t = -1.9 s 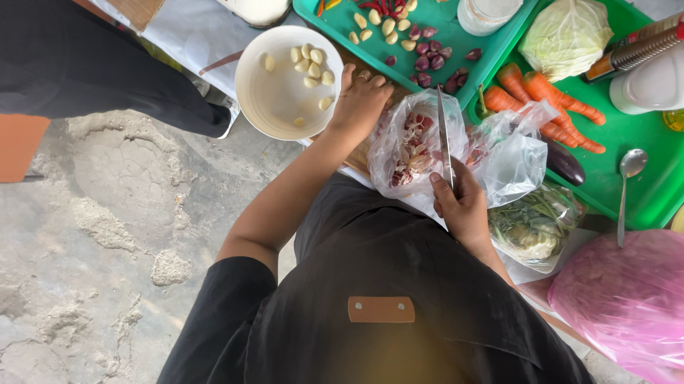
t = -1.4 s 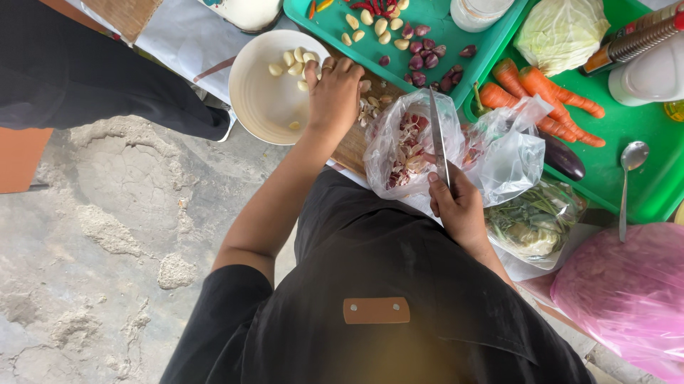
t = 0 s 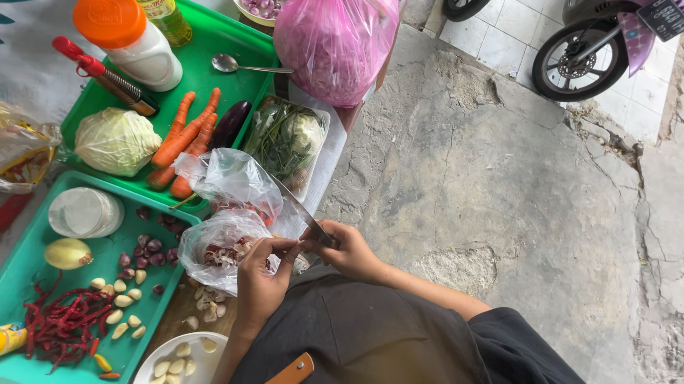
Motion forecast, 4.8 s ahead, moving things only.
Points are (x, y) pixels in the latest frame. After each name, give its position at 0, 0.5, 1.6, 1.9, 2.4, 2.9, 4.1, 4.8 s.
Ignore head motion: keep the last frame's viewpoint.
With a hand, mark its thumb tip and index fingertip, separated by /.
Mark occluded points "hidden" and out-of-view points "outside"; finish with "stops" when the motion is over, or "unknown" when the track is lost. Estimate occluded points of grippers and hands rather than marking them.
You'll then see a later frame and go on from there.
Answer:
kitchen knife: (302, 211) (285, 224) (242, 211) (194, 229) (169, 273) (176, 305) (173, 285) (147, 266)
garlic clove: (298, 244) (288, 242) (234, 242) (203, 257) (165, 298) (163, 294) (177, 285) (176, 299)
left hand: (298, 249)/(292, 242) (284, 246)/(279, 239) (221, 254)/(219, 243) (193, 263)/(205, 252) (163, 310)/(156, 295) (163, 303)/(154, 287) (174, 297)/(166, 276) (178, 305)/(162, 295)
right hand: (305, 247)/(304, 242) (300, 247)/(292, 236) (240, 234)/(241, 239) (199, 250)/(200, 251) (183, 270)/(178, 269) (194, 296)/(166, 282) (183, 278)/(174, 283) (159, 260)/(176, 262)

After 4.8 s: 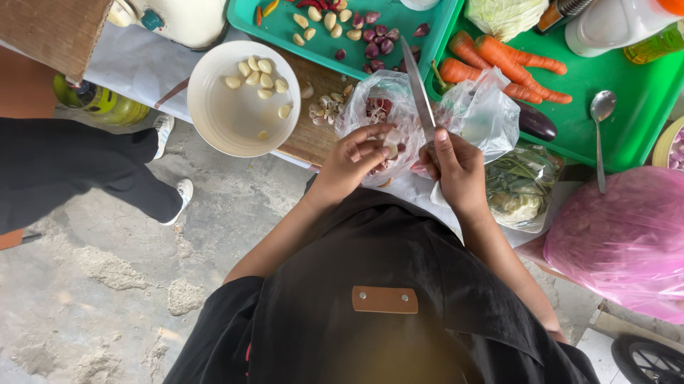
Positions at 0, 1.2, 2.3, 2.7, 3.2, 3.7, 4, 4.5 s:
kitchen knife: (426, 117) (395, 141) (405, 132) (414, 125) (391, 143) (406, 142) (412, 136) (418, 136)
left hand: (387, 152)/(393, 131) (385, 144)/(388, 130) (390, 152)/(395, 132) (389, 147)/(397, 128) (384, 147)/(393, 129) (385, 145)/(395, 131) (388, 141)/(400, 130) (391, 151)/(406, 139)
right hand: (437, 132)/(425, 142) (408, 165)/(404, 139) (417, 155)/(416, 136) (424, 148)/(418, 139) (409, 167)/(403, 141) (422, 159)/(409, 152) (428, 155)/(411, 165) (425, 156)/(422, 138)

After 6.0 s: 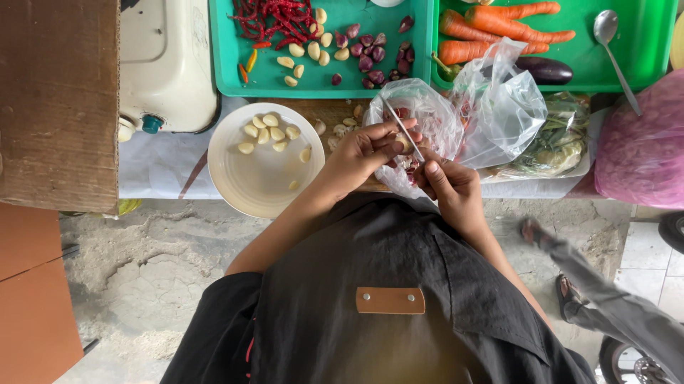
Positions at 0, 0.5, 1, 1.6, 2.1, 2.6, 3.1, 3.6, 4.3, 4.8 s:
kitchen knife: (413, 144) (413, 129) (448, 121) (459, 104) (475, 118) (478, 101) (464, 117) (456, 114) (408, 137) (408, 138)
garlic clove: (402, 143) (397, 140) (406, 137) (426, 149) (427, 140) (424, 134) (415, 138) (410, 148) (404, 141) (405, 134)
left hand: (402, 148)/(415, 122) (396, 150)/(407, 118) (409, 145)/(411, 128) (425, 155)/(422, 150) (430, 143)/(422, 143) (420, 140)/(423, 139) (412, 144)/(411, 145) (407, 153)/(409, 154) (401, 144)/(400, 145) (404, 144)/(400, 141)
right hand: (429, 164)/(417, 150) (430, 147)/(422, 133) (436, 147)/(429, 130) (435, 138)/(431, 136) (435, 128)/(444, 137) (441, 119)/(433, 127) (426, 141)/(426, 144) (427, 137)/(433, 137) (415, 158)/(423, 127) (415, 162)/(420, 131)

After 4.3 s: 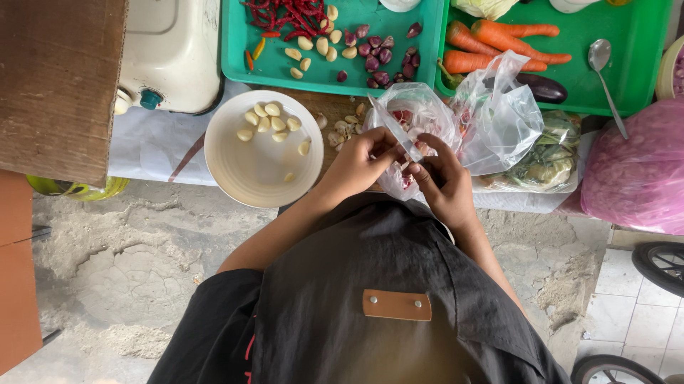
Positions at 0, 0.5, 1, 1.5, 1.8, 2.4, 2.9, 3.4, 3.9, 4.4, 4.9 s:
kitchen knife: (407, 146) (407, 147) (419, 146) (411, 144) (412, 140) (456, 128) (475, 125) (451, 134) (452, 144) (437, 137) (452, 143)
garlic clove: (403, 149) (405, 143) (407, 142) (405, 145) (408, 147) (413, 153) (423, 157) (410, 151) (406, 146) (394, 157) (407, 152)
left hand: (400, 152)/(398, 153) (403, 152)/(399, 149) (406, 149)/(404, 147) (405, 152)/(404, 148) (408, 154)/(406, 151) (413, 160)/(410, 155) (420, 161)/(425, 155) (406, 159)/(403, 145) (406, 155)/(399, 144) (396, 162)/(390, 148) (406, 155)/(399, 152)
right hand: (412, 167)/(423, 137) (413, 171)/(419, 141) (425, 162)/(425, 143) (422, 163)/(418, 143) (425, 160)/(418, 148) (427, 147)/(424, 151) (441, 140)/(436, 147) (420, 154)/(423, 146) (418, 149)/(425, 147) (406, 158)/(411, 146) (416, 143)/(420, 146)

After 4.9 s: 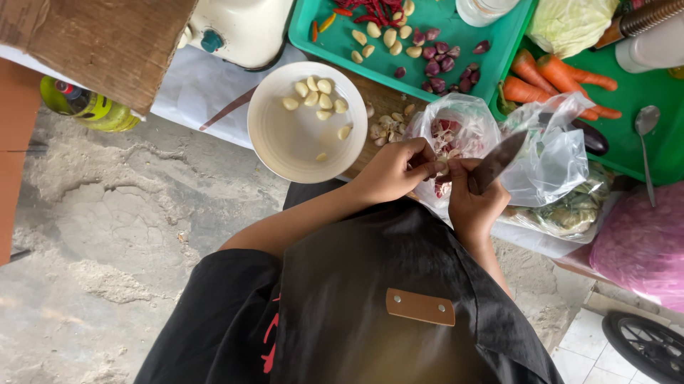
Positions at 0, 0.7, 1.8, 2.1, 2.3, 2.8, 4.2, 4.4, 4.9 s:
kitchen knife: (489, 169) (477, 151) (502, 161) (486, 159) (470, 151) (424, 161) (429, 176) (437, 166) (462, 149)
garlic clove: (441, 167) (366, 124) (336, 128) stops
garlic clove: hidden hidden hidden (417, 134) (438, 144) (434, 156) (441, 168) (444, 170) (443, 162)
left hand: (441, 170)/(433, 166) (373, 128)/(364, 121) (368, 124)/(366, 115) (415, 137)/(426, 125) (426, 149)/(440, 137) (418, 161)/(429, 145) (424, 173)/(431, 166) (437, 175)/(439, 166) (438, 160)/(447, 156)
right hand: (454, 161)/(456, 164) (447, 169)/(453, 165) (472, 179)/(473, 167) (481, 178)/(479, 167) (476, 173)/(472, 163) (437, 183)/(443, 149) (445, 196)/(446, 165) (450, 188)/(451, 162) (479, 174)/(461, 196)

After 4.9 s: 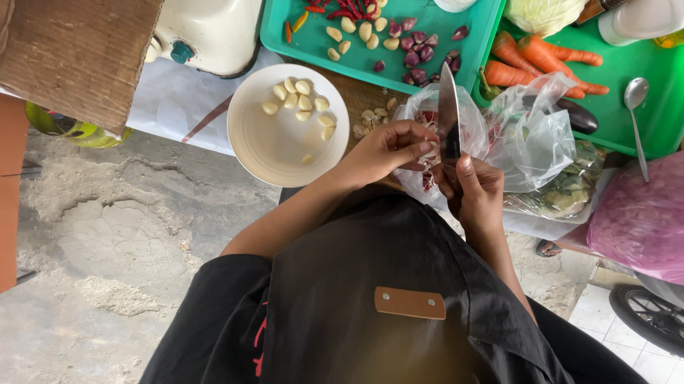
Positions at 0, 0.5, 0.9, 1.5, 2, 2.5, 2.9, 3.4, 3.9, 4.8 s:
kitchen knife: (450, 133) (471, 137) (452, 140) (422, 148) (422, 142) (449, 131) (454, 134) (450, 152) (457, 144) (435, 151)
garlic clove: (432, 148) (428, 143) (428, 139) (430, 140) (426, 135) (431, 140) (429, 142) (432, 155) (425, 148) (430, 163)
left hand: (426, 146)/(436, 142) (422, 140)/(439, 141) (421, 133)/(433, 133) (418, 140)/(428, 134) (419, 141)/(429, 135) (424, 139)/(427, 137) (426, 139)/(431, 144) (429, 157)/(439, 155) (422, 145)/(431, 143) (424, 157)/(427, 157)
right hand: (468, 158)/(451, 181) (488, 154)/(467, 176) (457, 160)/(464, 144) (432, 169)/(444, 137) (432, 163)/(443, 137) (460, 156)/(445, 167) (469, 156)/(453, 169) (474, 163)/(444, 174) (475, 161)/(465, 160) (450, 172)/(446, 155)

